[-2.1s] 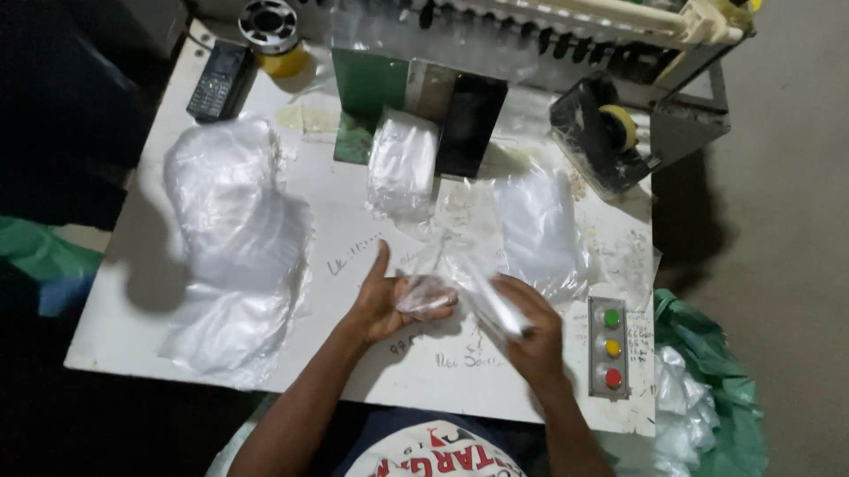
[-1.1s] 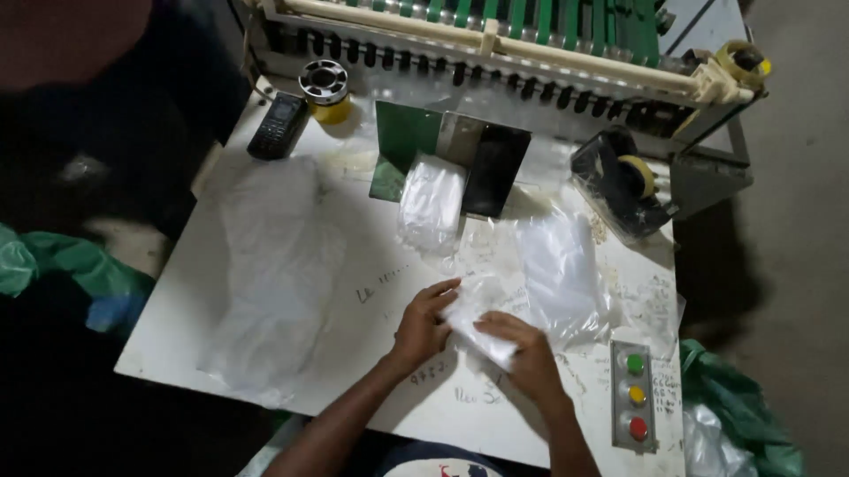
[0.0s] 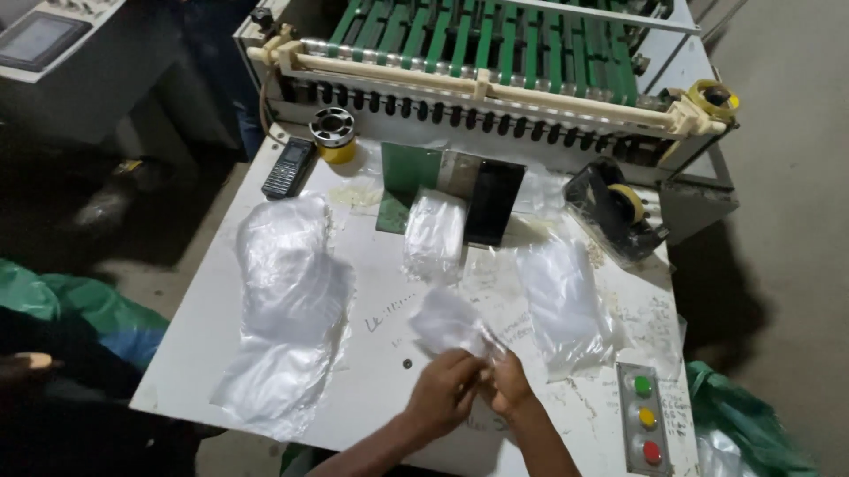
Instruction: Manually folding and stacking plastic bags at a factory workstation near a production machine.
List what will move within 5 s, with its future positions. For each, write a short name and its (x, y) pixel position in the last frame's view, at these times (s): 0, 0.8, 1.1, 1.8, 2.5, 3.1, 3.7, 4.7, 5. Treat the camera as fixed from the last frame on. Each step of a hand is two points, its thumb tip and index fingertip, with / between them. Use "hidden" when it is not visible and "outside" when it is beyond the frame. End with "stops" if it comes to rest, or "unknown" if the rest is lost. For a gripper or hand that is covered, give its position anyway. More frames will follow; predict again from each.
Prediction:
bundle of clear plastic bags: (454, 327) (426, 334) (489, 356) (452, 427) (439, 433) (417, 334) (443, 337) (380, 303) (380, 303)
bundle of clear plastic bags: (564, 302) (564, 302) (564, 302) (564, 302) (564, 302) (564, 302) (564, 302) (533, 316) (503, 377)
left hand: (480, 376)/(485, 369) (449, 334)/(451, 357) (463, 339)/(466, 344) (449, 410)/(442, 384) (437, 403)/(431, 386) (426, 351)/(423, 347) (456, 356)/(458, 370) (484, 330)/(441, 296) (506, 352)/(492, 347)
right hand: (484, 333)/(487, 343) (483, 303)/(465, 287) (490, 378)/(493, 374) (464, 395)/(460, 369) (450, 397)/(457, 408) (645, 212)/(636, 232) (544, 312)/(536, 323) (524, 308)/(545, 301) (522, 346)/(523, 355)

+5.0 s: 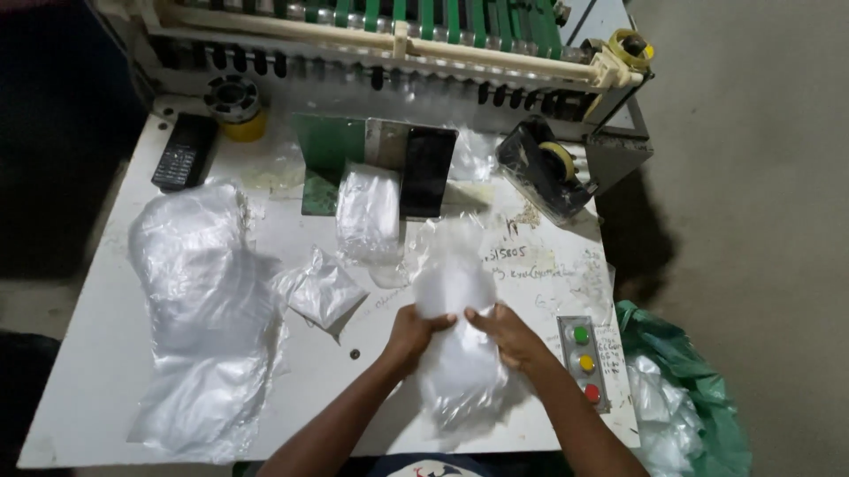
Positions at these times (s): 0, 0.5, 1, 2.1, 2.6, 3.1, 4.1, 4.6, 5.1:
bundle of clear plastic bags: (459, 342) (426, 350) (423, 345) (455, 303) (446, 296) (441, 327) (628, 318) (503, 334) (501, 332)
single clear plastic bag: hidden hidden hidden hidden hidden hidden (465, 354) (452, 323) (476, 342)
loose clear plastic piece: (444, 238) (468, 225) (448, 223) hidden hidden hidden hidden hidden hidden
left hand: (460, 317)/(445, 313) (420, 335)/(409, 325) (430, 310)/(418, 322) (435, 323)/(441, 319) (430, 260)/(405, 248) (435, 321)/(428, 325) (450, 305)/(462, 319) (426, 335)/(426, 339) (451, 336)/(448, 328)
right hand: (475, 308)/(477, 316) (450, 246)/(446, 242) (456, 230)/(457, 224) (480, 335)/(465, 324) (444, 321)/(440, 289) (440, 332)/(440, 314) (627, 327)/(641, 326) (520, 349)/(498, 325) (498, 341)/(498, 325)

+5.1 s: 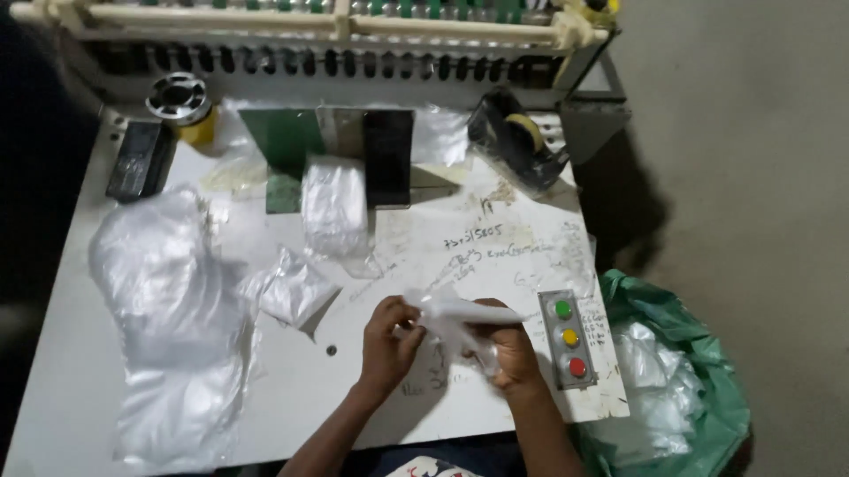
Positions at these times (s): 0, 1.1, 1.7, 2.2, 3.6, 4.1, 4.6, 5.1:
bundle of clear plastic bags: (471, 317) (453, 273) (412, 309) (406, 292) (400, 394) (353, 305) (371, 297) (404, 327)
single clear plastic bag: (448, 329) (445, 265) hidden hidden hidden hidden hidden hidden
left hand: (422, 325)/(418, 317) (468, 303)/(469, 303) (409, 318)/(406, 294) (425, 311)/(412, 271) (393, 370)/(382, 362) (359, 328)/(359, 320) (391, 317)/(386, 311) (392, 309)/(397, 321)
right hand: (470, 326)/(470, 309) (463, 304)/(457, 312) (433, 294)/(421, 300) (427, 287)/(410, 269) (400, 361)/(407, 367) (578, 124)/(560, 144) (574, 189)/(573, 192) (409, 305)/(416, 326)

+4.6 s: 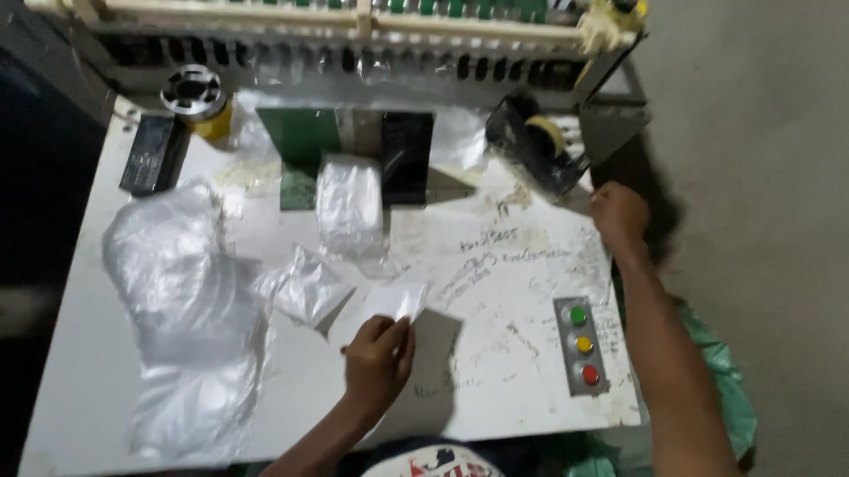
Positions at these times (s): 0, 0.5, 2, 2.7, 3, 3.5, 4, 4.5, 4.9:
bundle of clear plastic bags: (304, 286) (304, 286) (692, 377) hidden hidden hidden hidden hidden hidden
bundle of clear plastic bags: (391, 306) (423, 336) (698, 379) hidden hidden hidden hidden hidden hidden
bundle of clear plastic bags: hidden hidden (246, 125) (246, 125) (246, 125) (276, 100) (220, 146) (423, 356) (422, 317)
bundle of clear plastic bags: hidden hidden (460, 132) (460, 132) (460, 132) (434, 111) (481, 191) (499, 227) (499, 227)
left hand: (411, 327)/(407, 321) (413, 320)/(416, 331) (430, 352)/(431, 343) (242, 206)/(249, 225) (195, 120)/(240, 166) (300, 109)/(293, 123) (248, 180)/(211, 163) (392, 318)/(392, 327) (406, 333)/(407, 325)
right hand: (595, 198)/(593, 200) (427, 313)/(432, 334) (667, 416)/(695, 413) (460, 232)/(463, 222) (492, 148)/(499, 155) (450, 135)/(455, 138) (492, 240)/(489, 208) (420, 335)/(421, 323) (428, 326)/(431, 310)

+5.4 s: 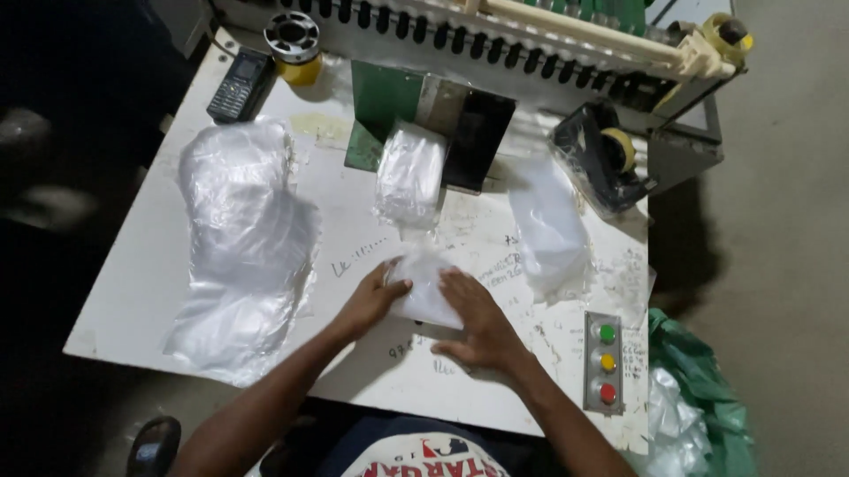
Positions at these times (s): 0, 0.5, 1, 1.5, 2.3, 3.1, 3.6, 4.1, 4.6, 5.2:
bundle of clear plastic bags: (427, 288) (435, 294) (470, 300) (539, 311) (501, 316) (495, 307) (478, 274) (428, 320) (440, 297) (442, 344)
single clear plastic bag: hidden hidden (233, 306) (428, 307) (428, 304) (477, 297) (472, 268) hidden hidden hidden
left hand: (425, 285)/(412, 260) (427, 289)/(423, 286) (282, 292)/(268, 284) (403, 302)/(407, 301) (420, 316)/(413, 320) (463, 305)/(469, 299) (502, 322)/(503, 318) (431, 314)/(448, 292) (417, 307)/(423, 267) (432, 303)/(433, 307)
right hand: (428, 347)/(438, 282) (429, 310)/(436, 291) (473, 337)/(480, 297) (542, 324)/(561, 304) (494, 328)/(495, 298) (498, 315)/(508, 293) (488, 316)/(488, 325) (458, 300)/(447, 306) (410, 271)/(422, 233) (465, 350)/(466, 328)

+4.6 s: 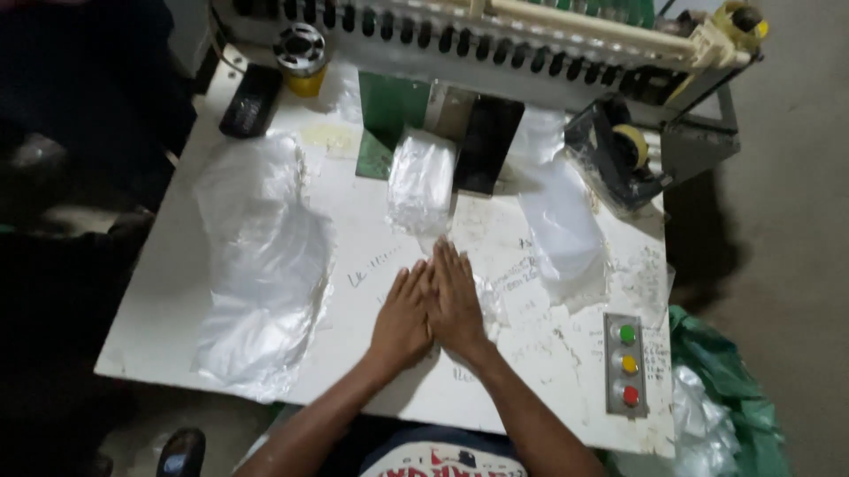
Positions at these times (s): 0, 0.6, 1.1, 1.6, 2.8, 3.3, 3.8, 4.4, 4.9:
bundle of clear plastic bags: (458, 299) (462, 346) (451, 375) (465, 385) (449, 275) (494, 346) hidden hidden hidden
bundle of clear plastic bags: (562, 228) (562, 228) (562, 228) (562, 228) (562, 228) (562, 228) (562, 228) (547, 232) (494, 276)
left hand: (435, 310)/(439, 270) (451, 306)/(451, 309) (443, 348)/(443, 327) (447, 359)/(437, 348) (457, 317)/(465, 316) (498, 312)/(498, 321) (486, 298)/(477, 285) (476, 282)/(457, 259) (474, 288)/(468, 275)
right hand: (428, 274)/(438, 236) (485, 351)/(485, 328) (460, 345)/(455, 327) (457, 353)/(471, 364) (558, 270)/(555, 273) (504, 335)/(504, 307) (656, 345)/(669, 340) (538, 232)/(564, 222) (518, 273)/(501, 273)

